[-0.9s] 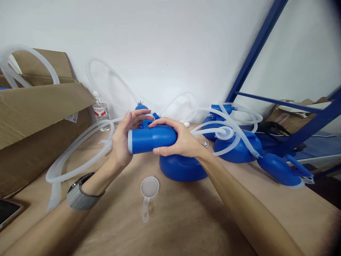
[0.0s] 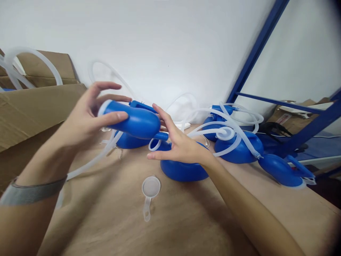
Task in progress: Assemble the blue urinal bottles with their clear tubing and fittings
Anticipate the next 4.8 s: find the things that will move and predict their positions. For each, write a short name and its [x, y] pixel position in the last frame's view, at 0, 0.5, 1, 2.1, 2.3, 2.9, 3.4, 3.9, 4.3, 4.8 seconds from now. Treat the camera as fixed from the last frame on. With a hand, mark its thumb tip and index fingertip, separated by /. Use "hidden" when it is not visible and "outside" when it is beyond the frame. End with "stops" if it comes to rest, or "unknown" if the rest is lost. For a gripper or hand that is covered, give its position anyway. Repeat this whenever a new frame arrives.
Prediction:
small blue funnel cup with handle: [132, 121] [121, 138] [126, 160] [124, 153] [123, 152] [127, 146] [147, 137] [151, 134] [153, 138] [148, 138]
clear round lid with strap: [151, 188] [151, 188] [151, 188] [151, 188] [147, 194] [143, 171] [163, 126] [164, 130] [166, 131] [158, 131]
large blue urinal bottle: [185, 166] [185, 166] [186, 164] [194, 168] stops
left hand: [131, 111]/[124, 89] [132, 127]/[128, 114] [141, 161]/[146, 146] [136, 162]/[137, 148] [136, 160]/[138, 143] [138, 155]/[141, 136] [159, 150]/[159, 121] [157, 145]/[158, 114] [156, 144]/[162, 117] [155, 145]/[158, 113]
right hand: [145, 160]/[146, 104] [152, 153]/[144, 127] [158, 155]/[149, 136] [158, 151]/[156, 159] [144, 191]/[141, 185] [147, 170]/[134, 169] [161, 124]/[151, 117] [177, 102]/[159, 97] [167, 110]/[157, 97] [166, 99]/[146, 98]

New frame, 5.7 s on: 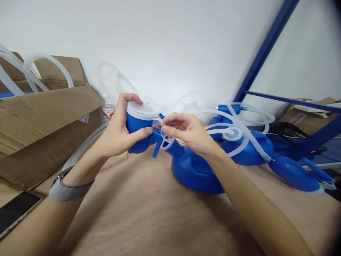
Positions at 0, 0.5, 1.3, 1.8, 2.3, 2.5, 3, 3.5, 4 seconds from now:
small blue funnel cup with handle: [140, 129] [136, 130] [133, 127] [132, 127] hidden hidden hidden [142, 142] [144, 148]
clear round lid with strap: [141, 110] [140, 110] [135, 106] [135, 107] [133, 108] [137, 111] [135, 105] [139, 124] [140, 133]
left hand: [149, 129]/[139, 105] [147, 131]/[138, 107] [147, 123]/[134, 104] [146, 123]/[133, 105] [147, 125]/[133, 105] [148, 126]/[136, 107] [148, 122]/[132, 104] unknown
right hand: [158, 128]/[158, 126] [153, 126]/[160, 117] [157, 128]/[154, 127] [157, 129]/[151, 122] [154, 132]/[149, 126] [155, 138]/[151, 130] [154, 131]/[148, 123] [163, 138]/[159, 137] [159, 159]/[160, 150]

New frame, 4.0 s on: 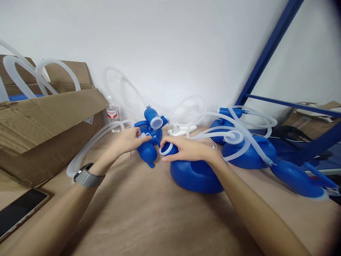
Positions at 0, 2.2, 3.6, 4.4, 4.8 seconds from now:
clear round lid with strap: [143, 135] hidden [136, 152] stops
clear corrugated hose with cap: [86, 148] [81, 161] [116, 214] [111, 219] [110, 221]
left hand: [152, 136]/[138, 136] [149, 131]/[149, 134] [166, 159]/[167, 142] [171, 159]/[170, 142] [169, 161]/[169, 142]
right hand: [161, 161]/[161, 151] [172, 166]/[169, 158] [186, 130]/[171, 149] [180, 153]/[167, 144] [180, 154]/[168, 146]

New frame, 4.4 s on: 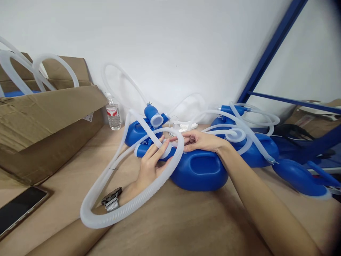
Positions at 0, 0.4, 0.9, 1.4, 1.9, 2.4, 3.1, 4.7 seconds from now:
large blue urinal bottle: [198, 169] [200, 169] [197, 169] [197, 170] [192, 172] [190, 171] [189, 172] [185, 175]
clear corrugated hose with cap: [109, 218] [111, 221] [104, 203] [109, 200] [94, 198] [79, 180] [93, 178] [94, 177]
left hand: [172, 157]/[170, 139] [170, 159]/[169, 140] [181, 148]/[176, 146] [175, 145]/[171, 146] [171, 142]/[168, 145] unknown
right hand: [181, 151]/[167, 142] [181, 151]/[168, 144] [177, 153]/[173, 151] [176, 154]/[169, 148] [167, 153]/[165, 148] [164, 152]/[167, 151] [163, 151]/[167, 151] [158, 119]/[156, 123]

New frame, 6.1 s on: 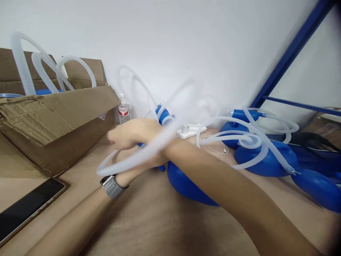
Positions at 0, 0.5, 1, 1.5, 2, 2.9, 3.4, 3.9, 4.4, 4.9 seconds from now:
small blue funnel cup with handle: [161, 167] [161, 167] [161, 167] [161, 167] [161, 167] [161, 167] [161, 167] [161, 167] [161, 167] [151, 161]
clear round lid with strap: hidden hidden hidden hidden hidden hidden hidden [134, 152] [134, 152] [130, 159]
large blue urinal bottle: [195, 182] [200, 169] [197, 179] [197, 178] [196, 178] [199, 177] stops
clear corrugated hose with cap: hidden [121, 220] [121, 224] [122, 226] [121, 227] [119, 230] [127, 223] [133, 85] [113, 80] [84, 124]

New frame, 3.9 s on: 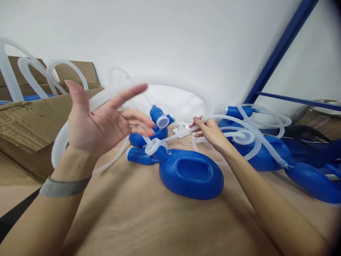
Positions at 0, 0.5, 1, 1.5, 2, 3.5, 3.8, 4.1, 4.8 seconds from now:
small blue funnel cup with handle: [143, 156] [143, 156] [147, 161] [133, 184] [139, 168] hidden [135, 147] [131, 142] [137, 125]
clear round lid with strap: [128, 154] [128, 154] [124, 162] [119, 170] [115, 179] hidden [107, 174] hidden hidden
clear corrugated hose with cap: [123, 87] [103, 83] [76, 128] [105, 79] [120, 79] [134, 47] [74, 117] [109, 218] [127, 192]
left hand: [93, 69]/[148, 92] [117, 96]/[134, 130] [146, 166]/[149, 162] [113, 199]/[137, 180] [134, 183]/[151, 160] unknown
right hand: [190, 116]/[191, 126] [189, 121]/[190, 115] [183, 127]/[183, 110] [193, 115]/[203, 96] [192, 114]/[204, 98] [175, 119]/[181, 108] [174, 111]/[171, 112] [178, 107]/[177, 105] [171, 109]/[179, 113]

